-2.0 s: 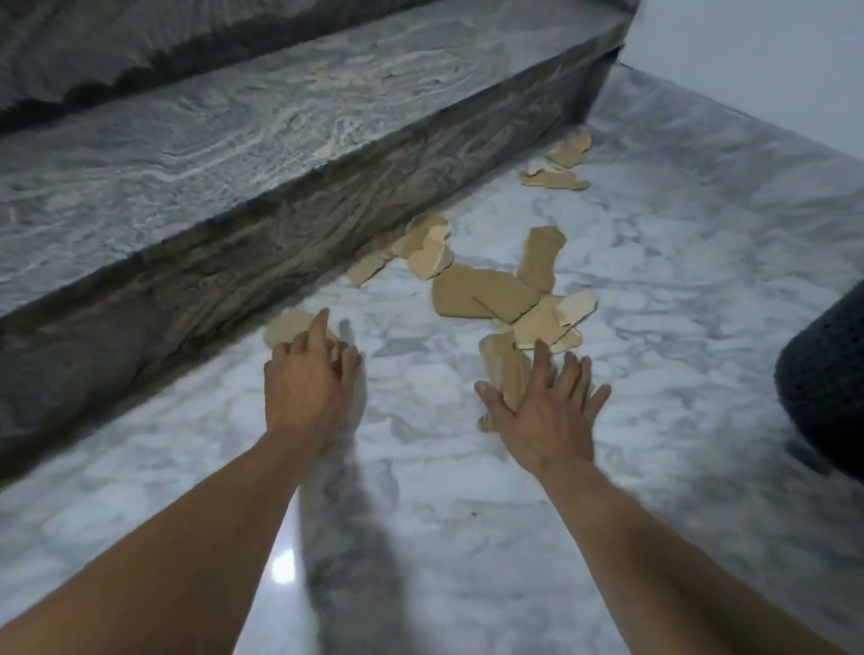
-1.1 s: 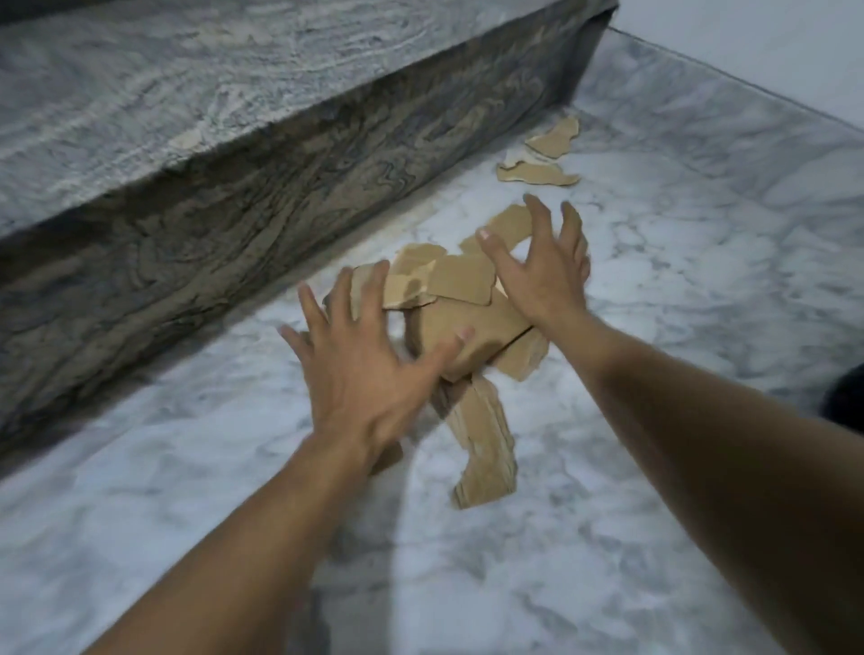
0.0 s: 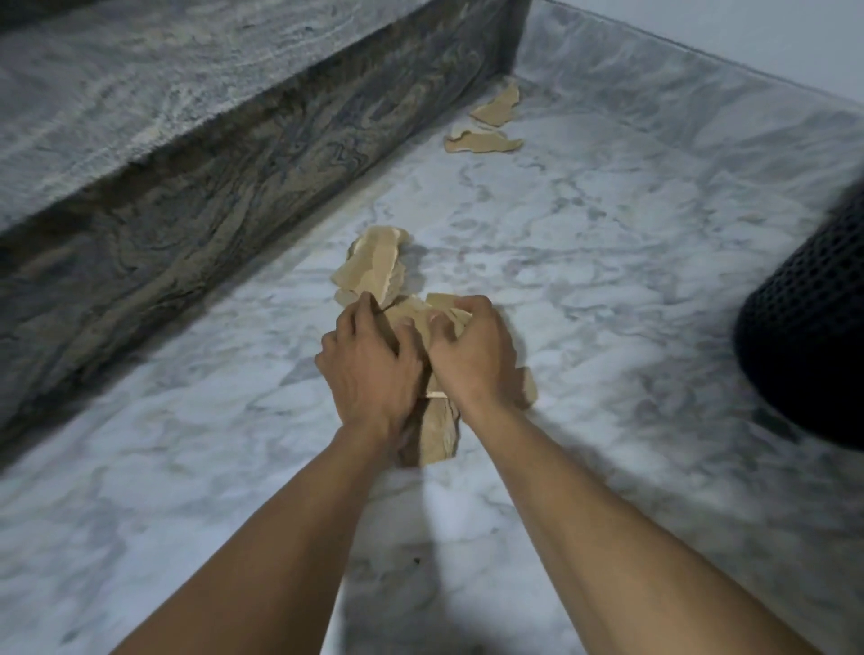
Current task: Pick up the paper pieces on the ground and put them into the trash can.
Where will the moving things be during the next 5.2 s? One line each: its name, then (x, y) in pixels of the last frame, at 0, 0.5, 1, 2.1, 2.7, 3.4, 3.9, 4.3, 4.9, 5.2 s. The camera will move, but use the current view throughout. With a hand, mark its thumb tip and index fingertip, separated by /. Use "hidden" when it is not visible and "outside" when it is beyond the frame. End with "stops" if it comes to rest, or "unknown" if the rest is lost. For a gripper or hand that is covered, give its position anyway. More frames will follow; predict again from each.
pile of torn cardboard pieces: (421, 344) (525, 287) outside outside stops
handful of cardboard scraps: hidden hidden hidden (421, 283) (422, 228) (428, 173) (421, 177) (428, 190) (431, 214) (440, 261)
handful of cardboard scraps: hidden (540, 504) (540, 504) (540, 504) (491, 276) (517, 170) (533, 200) (560, 229) (559, 245) (572, 293)
long cardboard scrap: (483, 142) (483, 142) (483, 142) (483, 142) (483, 142) (483, 127) (488, 144) (504, 164) (506, 194) (507, 240)
jagged cardboard scrap: (497, 107) (497, 107) (497, 107) (497, 107) (497, 107) (497, 107) (518, 108) (522, 106) (544, 167) (552, 206)
left hand: (403, 318)/(369, 295) (508, 205)/(486, 200) outside (420, 319)/(412, 274) (441, 248)/(428, 244) (477, 152)/(471, 139) (488, 162)/(472, 135) (486, 178)/(478, 152) (498, 199)/(477, 197) (506, 251)/(479, 234)
right hand: (440, 312)/(453, 301) (588, 234)/(579, 225) outside (550, 305)/(576, 247) (485, 265)/(487, 233) (503, 153)/(493, 105) (508, 153)/(501, 127) (521, 176)/(528, 149) (523, 200)/(534, 182) (531, 236)/(545, 219)

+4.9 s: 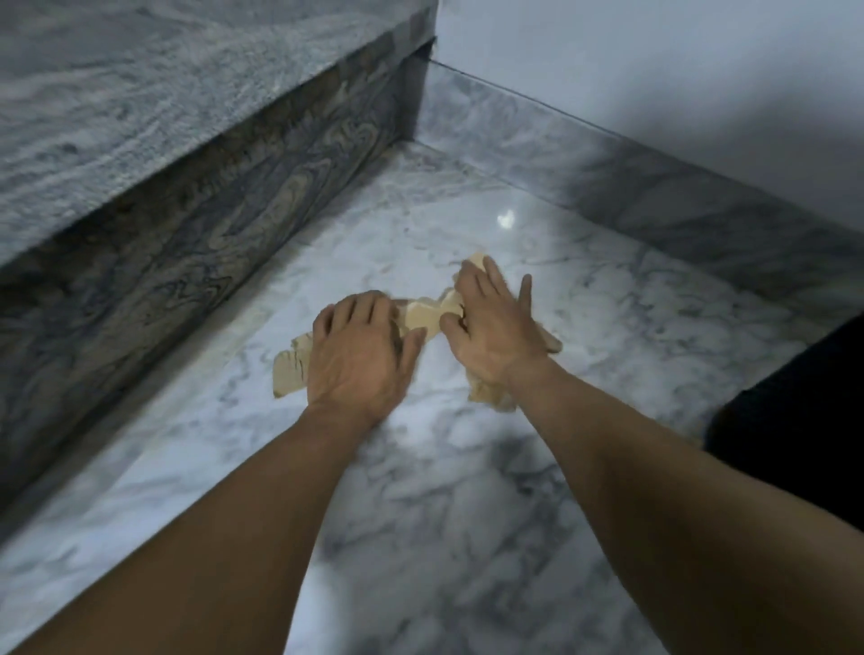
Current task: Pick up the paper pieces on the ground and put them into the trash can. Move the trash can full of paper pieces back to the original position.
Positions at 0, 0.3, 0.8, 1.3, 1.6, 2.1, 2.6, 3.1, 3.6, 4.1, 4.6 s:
black mesh trash can: (799, 425) (799, 425) (799, 425) (799, 425) (799, 425) (799, 425) (812, 389) outside hidden hidden hidden
handful of cardboard scraps: (331, 351) (347, 427) (367, 470) (449, 479) outside hidden hidden hidden hidden hidden hidden
handful of cardboard scraps: (497, 365) (522, 441) (524, 464) (594, 542) outside hidden hidden hidden hidden hidden hidden
long cardboard scrap: (427, 315) (439, 398) (450, 448) (515, 503) hidden hidden hidden hidden hidden hidden hidden
jagged cardboard scrap: (470, 281) (487, 341) (525, 474) hidden hidden hidden hidden hidden hidden hidden hidden
left hand: (416, 327)/(390, 317) (435, 406)/(398, 375) (439, 455)/(391, 426) (488, 467)/(440, 466) outside outside outside outside unknown
right hand: (448, 315)/(459, 286) (464, 376)/(478, 342) (494, 477)/(535, 441) (581, 517)/(622, 463) unknown

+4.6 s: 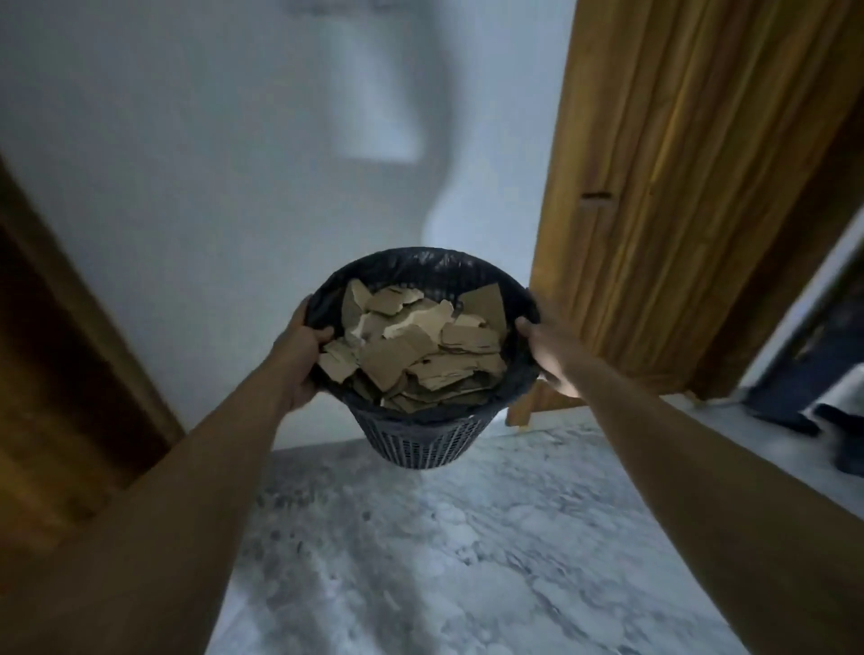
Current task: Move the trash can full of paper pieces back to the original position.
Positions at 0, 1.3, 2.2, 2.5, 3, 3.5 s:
black mesh trash can: (423, 354) outside outside hidden outside outside
left hand: (327, 336)/(328, 295) outside outside unknown
right hand: (520, 318)/(507, 291) outside unknown

